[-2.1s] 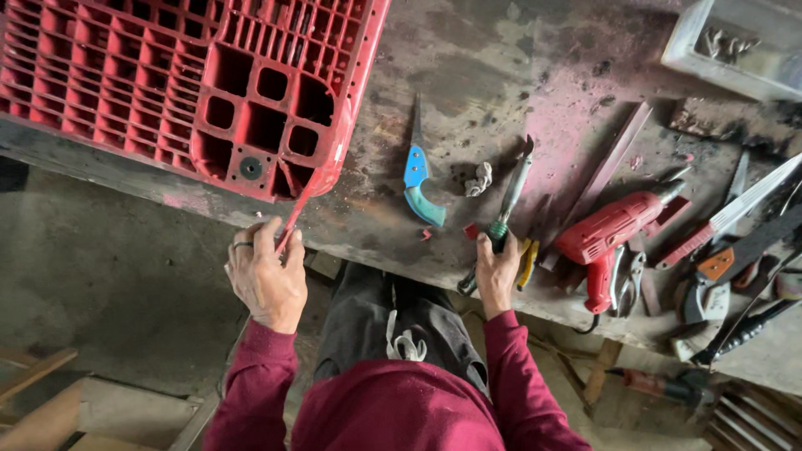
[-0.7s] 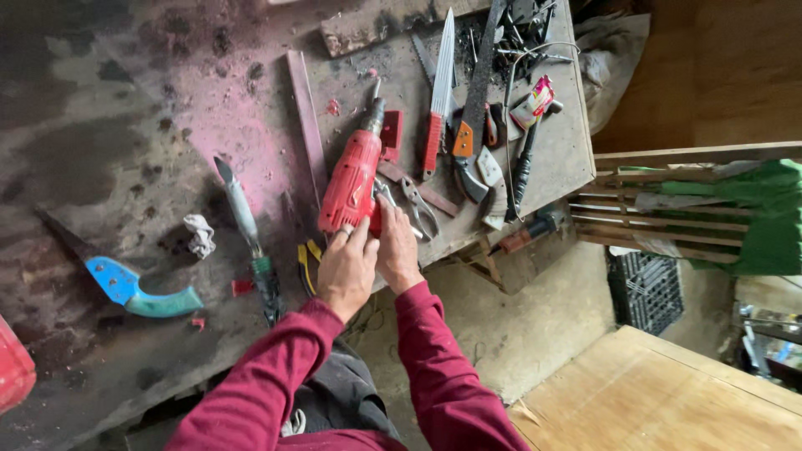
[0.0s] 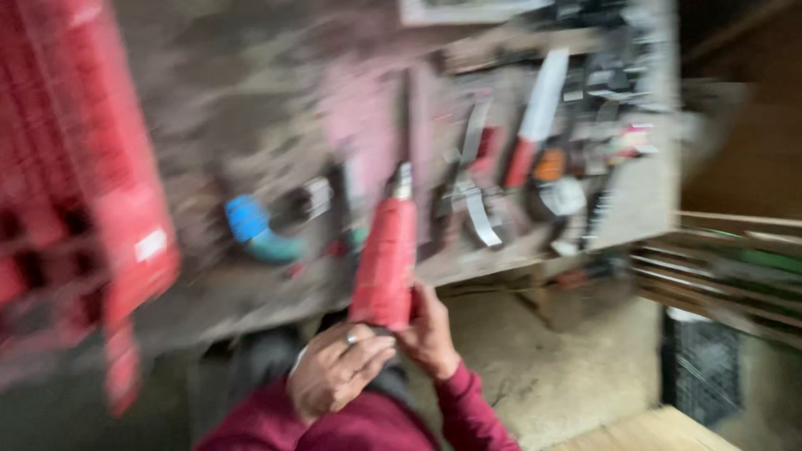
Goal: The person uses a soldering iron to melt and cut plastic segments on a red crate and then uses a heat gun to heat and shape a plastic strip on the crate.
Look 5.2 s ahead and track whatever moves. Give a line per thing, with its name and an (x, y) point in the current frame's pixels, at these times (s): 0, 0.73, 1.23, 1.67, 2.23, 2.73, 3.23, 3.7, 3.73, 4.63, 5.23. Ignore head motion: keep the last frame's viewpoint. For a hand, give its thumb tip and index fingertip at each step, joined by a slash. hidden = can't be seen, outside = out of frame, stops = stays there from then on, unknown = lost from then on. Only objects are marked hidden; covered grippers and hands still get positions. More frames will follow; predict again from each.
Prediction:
red heat gun: (386, 266) (287, 389) (289, 362) (286, 361) (289, 354) (266, 361) (257, 362) (258, 369) (257, 369) (246, 352) (242, 352)
left hand: (383, 361)/(387, 349) (111, 413)/(79, 394) (159, 436)/(91, 398) (166, 433)/(118, 403) (161, 433)/(122, 395) (67, 362)/(23, 323) (62, 353)/(11, 312) (64, 354)/(9, 311) (64, 354)/(9, 311) (116, 398)/(9, 335) (115, 404)/outside
right hand: (380, 316)/(399, 282) (309, 447)/(295, 425) (319, 408)/(304, 422) (318, 403)/(300, 415) (319, 396)/(297, 410) (294, 406)/(271, 410) (279, 408)/(255, 404) (281, 417)/(251, 419) (282, 416)/(251, 423) (274, 388)/(261, 400) (272, 383)/(271, 416)

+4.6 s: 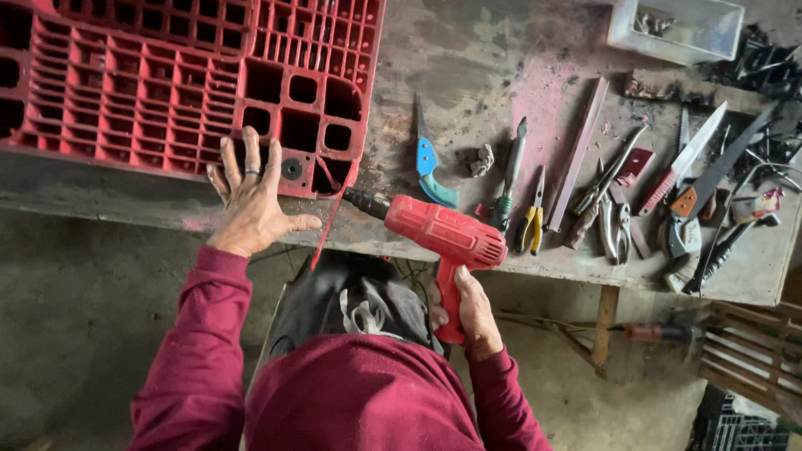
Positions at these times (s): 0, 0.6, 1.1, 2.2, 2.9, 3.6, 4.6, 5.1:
red heat gun: (442, 233) (440, 231) (441, 232) (443, 231) (442, 231) (438, 237) (417, 259) (411, 268)
left hand: (320, 227)/(272, 139) (316, 232)/(267, 139) (312, 231)/(267, 141) (300, 226)/(271, 141) (292, 225)/(270, 142) (281, 220)/(271, 137) (282, 204)/(271, 128) (278, 194)/(279, 123)
right hand: (465, 267)/(436, 278) (465, 263)/(441, 293) (467, 264)/(434, 279) (468, 264)/(434, 273) (468, 262)/(436, 272) (463, 268)/(434, 277) (431, 298)/(396, 308) (416, 310)/(380, 305)

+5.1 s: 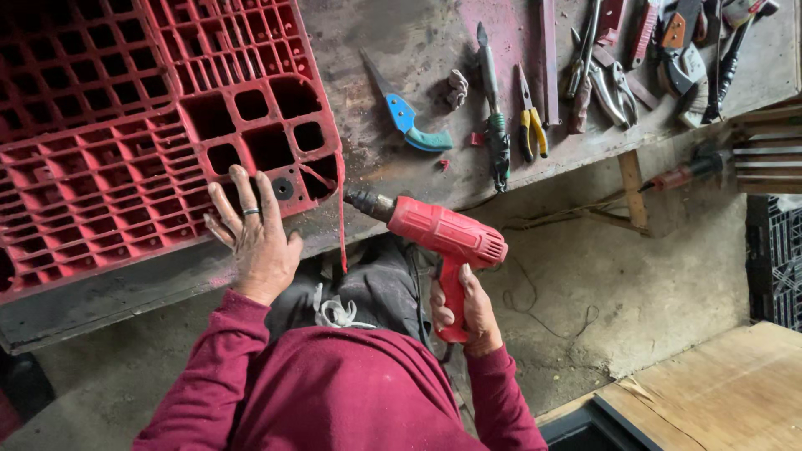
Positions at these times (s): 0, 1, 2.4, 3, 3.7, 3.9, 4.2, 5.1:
red heat gun: (445, 232) (445, 229) (447, 204) (452, 199) stops
left hand: (295, 236)/(259, 175) (293, 242)/(255, 179) (294, 257)/(254, 200) (316, 260)/(291, 229) (363, 263)/(349, 254) (362, 263)/(347, 253) (361, 264)/(350, 260) (362, 265)/(355, 268)
right hand: (470, 265)/(437, 279) (473, 258)/(437, 271) (483, 222)/(462, 238) (489, 210)/(481, 250) (488, 224)/(468, 239) stops

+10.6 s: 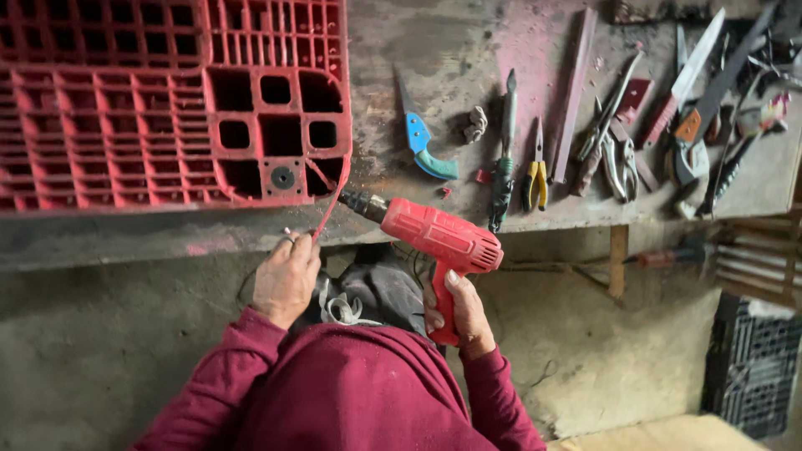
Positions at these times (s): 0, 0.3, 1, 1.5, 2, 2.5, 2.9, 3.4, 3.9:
red heat gun: (440, 237) (434, 250) (409, 298) (203, 237) (152, 176) (150, 158) stops
thin red plastic strip: (331, 208) (332, 204) (324, 207) (324, 207) (324, 207) (318, 201) stops
left hand: (320, 251)/(312, 245) (318, 248)/(311, 235) (299, 280)/(295, 256) (186, 312)/(217, 273) (142, 234)/(181, 232) (112, 201)/(167, 195) (121, 197)/(174, 196) stops
right hand: (454, 271)/(435, 288) (443, 288)/(421, 301) (385, 344)/(379, 328) (174, 332)/(224, 277) (125, 321)/(163, 244) (293, 240)/(305, 239) (291, 239)/(301, 241) stops

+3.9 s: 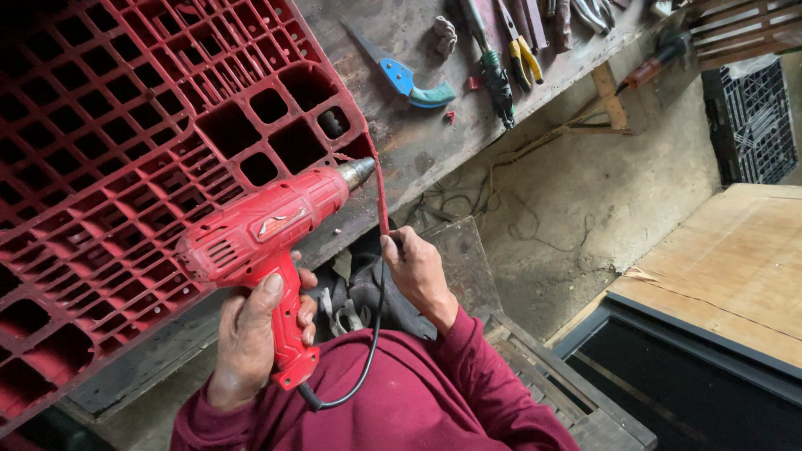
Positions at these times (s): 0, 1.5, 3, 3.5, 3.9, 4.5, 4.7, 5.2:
left hand: (271, 277)/(293, 256) (276, 281)/(297, 263) (279, 284)/(297, 267) (283, 285)/(300, 265) (284, 285)/(301, 270) (285, 284)/(301, 267) stops

